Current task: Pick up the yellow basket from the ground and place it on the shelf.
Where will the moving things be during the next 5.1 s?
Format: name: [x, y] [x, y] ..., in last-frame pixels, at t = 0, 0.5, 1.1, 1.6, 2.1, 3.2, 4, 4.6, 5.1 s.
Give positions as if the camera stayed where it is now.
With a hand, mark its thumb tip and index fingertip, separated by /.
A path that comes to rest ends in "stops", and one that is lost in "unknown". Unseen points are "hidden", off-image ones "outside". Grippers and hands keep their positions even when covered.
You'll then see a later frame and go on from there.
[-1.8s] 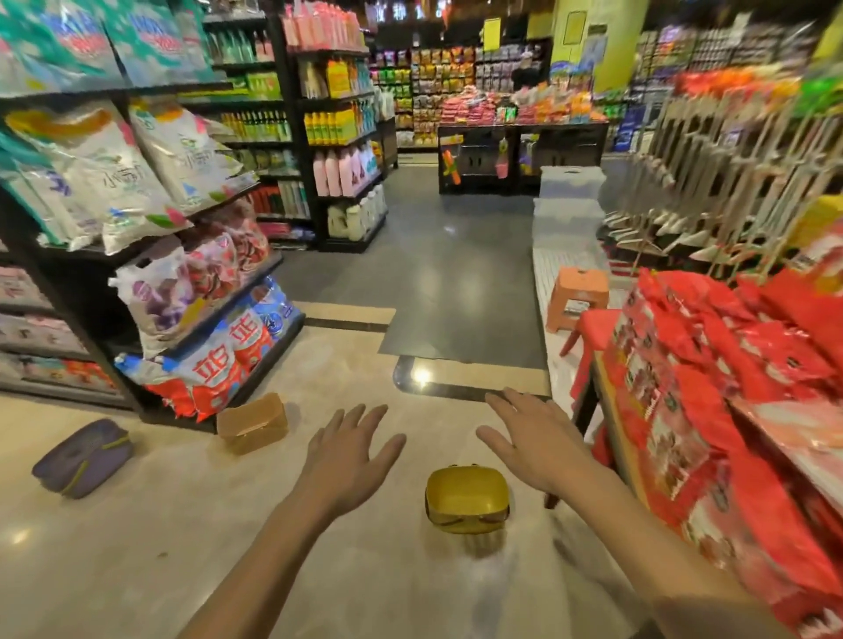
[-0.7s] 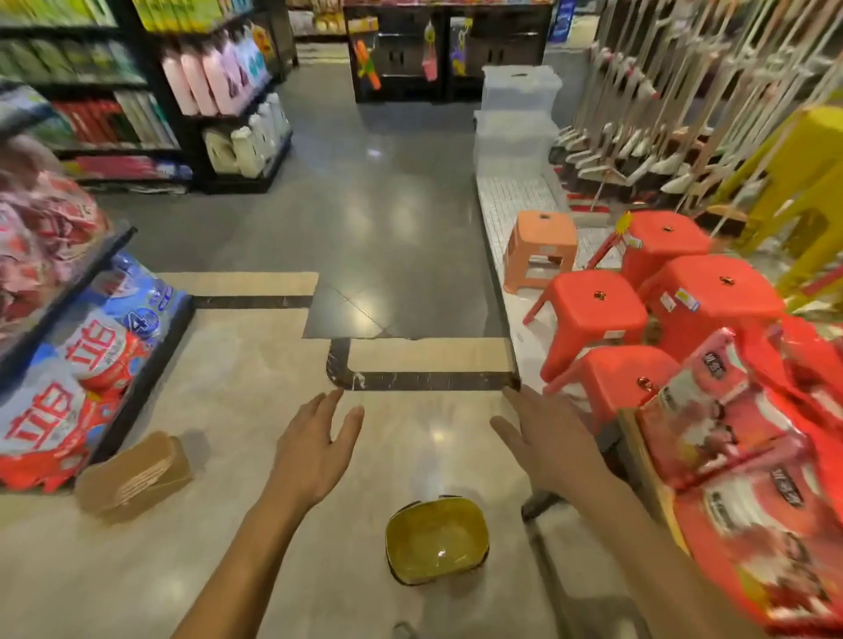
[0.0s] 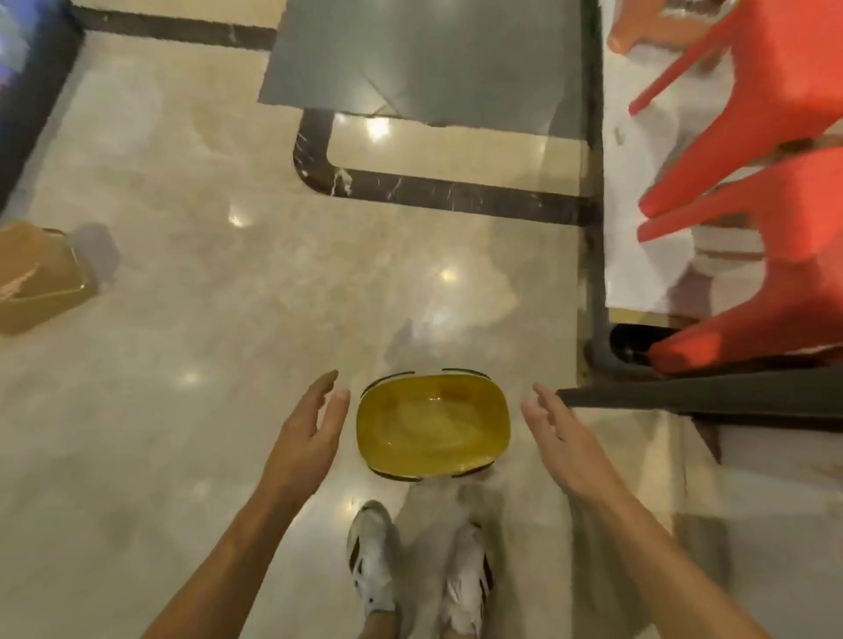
yellow plastic basket with gray handles: [433, 424] [433, 426] [424, 344] hidden hidden hidden hidden hidden hidden
left hand: [343, 387]/[336, 364] [363, 407]/[372, 404] [253, 291]/[292, 301] unknown
right hand: [526, 398]/[535, 379] [502, 393]/[488, 390] [586, 274]/[536, 288] unknown

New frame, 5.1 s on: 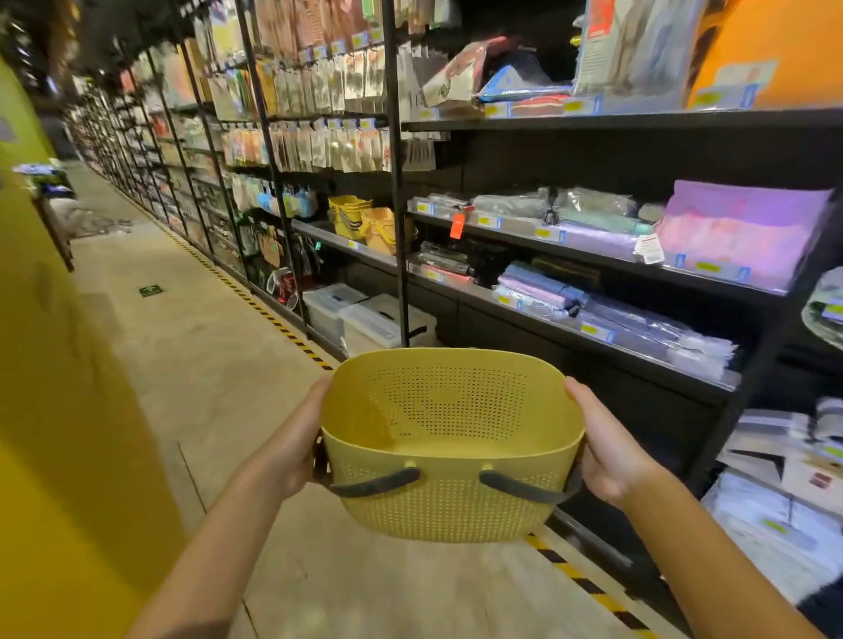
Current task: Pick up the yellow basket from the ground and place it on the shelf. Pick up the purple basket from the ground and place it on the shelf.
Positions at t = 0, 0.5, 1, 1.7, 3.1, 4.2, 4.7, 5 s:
yellow plastic basket with gray handles: [452, 443] [471, 339] [447, 298] [467, 300] [476, 428] [489, 365] [489, 365] hidden
left hand: [348, 366]/[365, 390] [397, 298]/[409, 315] [402, 271]/[413, 283] [432, 278]/[445, 287] [451, 401]/[458, 409] [490, 342]/[497, 356] [558, 323]/[586, 327] [573, 337]/[617, 358]
right hand: [553, 380]/[522, 390] [535, 302]/[515, 316] [502, 282]/[491, 290] [525, 307]/[516, 310] [514, 439]/[507, 436] [525, 354]/[542, 365] [576, 332]/[617, 346] [565, 347]/[624, 400]

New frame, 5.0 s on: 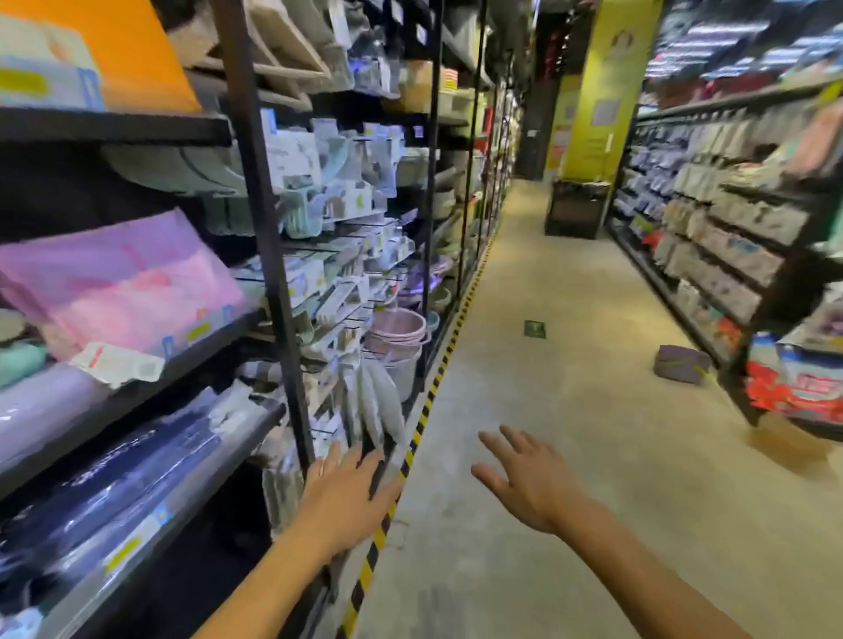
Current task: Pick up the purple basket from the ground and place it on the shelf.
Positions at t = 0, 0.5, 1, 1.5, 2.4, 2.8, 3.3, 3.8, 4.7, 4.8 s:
left hand: [405, 473]/[382, 443] [545, 439]/[527, 413] [657, 384]/[632, 371] [668, 321]/[651, 316] [728, 275]/[714, 273] [727, 262]/[708, 265] [718, 247]/[707, 249] [739, 241]/[726, 242] [730, 232]/[720, 234] [729, 231]/[719, 234]
right hand: [479, 460]/[481, 427] [646, 455]/[649, 432] [737, 404]/[744, 389] [726, 332]/[735, 325] [777, 288]/[787, 285] [770, 273]/[776, 270] [755, 251]/[762, 250] [773, 246]/[777, 245] [758, 229]/[760, 234] [756, 229]/[759, 234]

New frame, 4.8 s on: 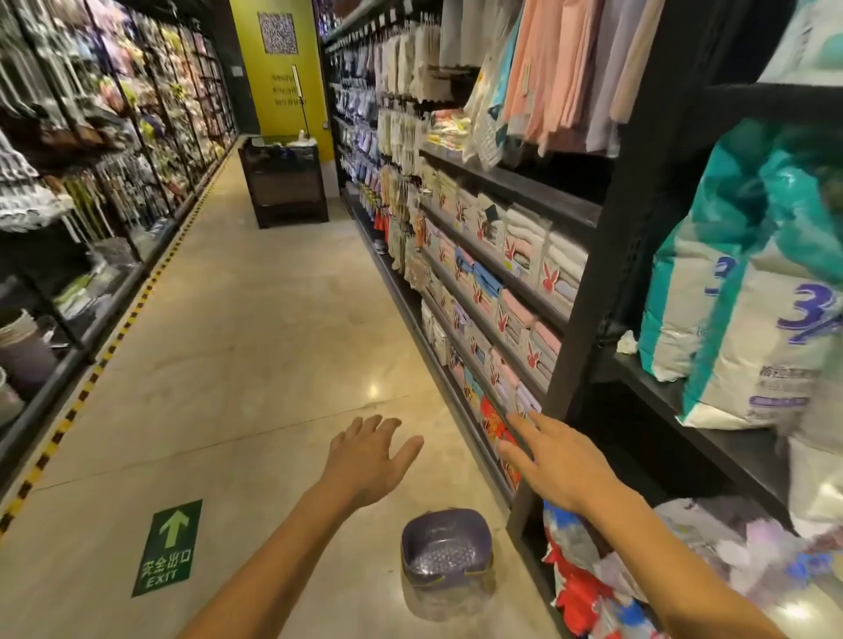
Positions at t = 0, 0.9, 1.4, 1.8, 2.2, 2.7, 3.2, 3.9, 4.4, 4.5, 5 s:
purple plastic basket with yellow handles: [447, 549] [447, 549] [447, 549] [447, 555] [444, 555] [409, 461] [371, 330] [253, 309] [67, 416] [17, 472] outside
left hand: [418, 434]/[399, 416] [407, 376]/[392, 380] [408, 465]/[398, 467] [407, 514]/[409, 518] [403, 520]/[409, 520] [362, 441]/[376, 440] [298, 302]/[319, 311] [138, 287]/[177, 302] outside outside unknown
right hand: [497, 437]/[507, 406] [456, 364]/[460, 359] [472, 464]/[477, 463] [486, 515]/[485, 522] [482, 511]/[475, 523] [457, 411]/[447, 415] [431, 276]/[420, 303] [308, 237]/[300, 269] [106, 284]/[102, 322] [43, 317]/[47, 361] outside

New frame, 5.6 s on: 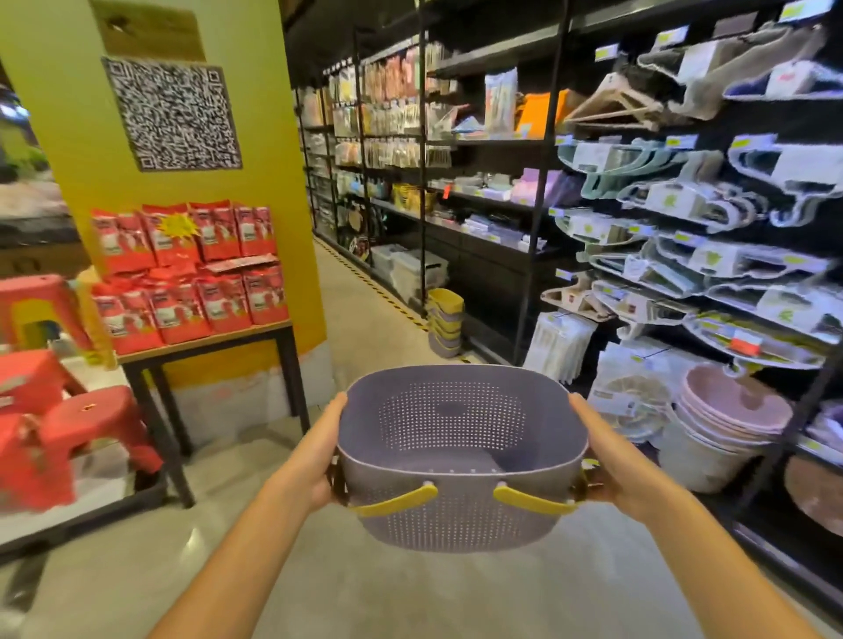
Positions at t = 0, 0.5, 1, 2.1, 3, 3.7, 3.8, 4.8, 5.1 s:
purple plastic basket with yellow handles: [462, 456] [468, 352] [440, 307] [427, 252] [413, 229] [433, 226] [435, 227] [445, 267] [448, 284]
left hand: [360, 393]/[388, 419] [396, 316]/[414, 330] [385, 282]/[399, 291] [393, 237]/[402, 244] [390, 216]/[397, 221] [415, 213]/[420, 219] [418, 214]/[422, 220] [436, 256]/[439, 259] [441, 268]/[444, 274]
right hand: [571, 397]/[543, 425] [537, 312]/[518, 334] [491, 279]/[482, 293] [460, 236]/[452, 244] [441, 222]/[435, 229] [457, 222]/[453, 229] [458, 223]/[455, 230] [460, 265]/[456, 268] [463, 286]/[459, 286]

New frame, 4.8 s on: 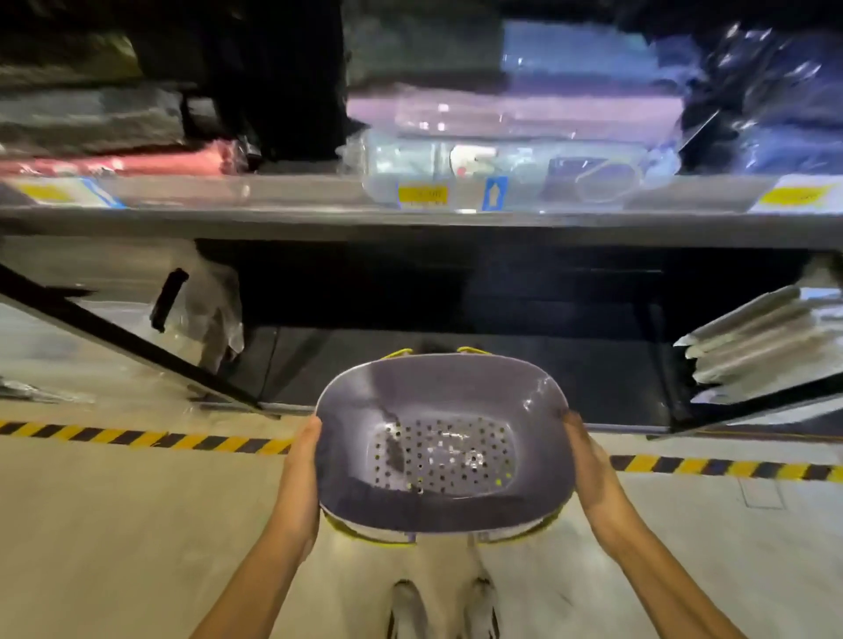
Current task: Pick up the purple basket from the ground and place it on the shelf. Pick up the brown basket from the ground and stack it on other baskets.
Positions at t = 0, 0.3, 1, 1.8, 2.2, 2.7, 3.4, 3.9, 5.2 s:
purple plastic basket with yellow handles: [445, 444] [453, 438] [457, 454] [461, 470] [461, 470] hidden hidden hidden hidden
left hand: [323, 420]/[352, 418] [358, 402]/[374, 399] [368, 422]/[380, 426] [409, 403]/[402, 385] [565, 389]/[532, 324] unknown
right hand: [557, 410]/[533, 428] [538, 421]/[520, 427] [544, 431]/[521, 440] [553, 404]/[544, 392] [742, 360]/[690, 337] unknown

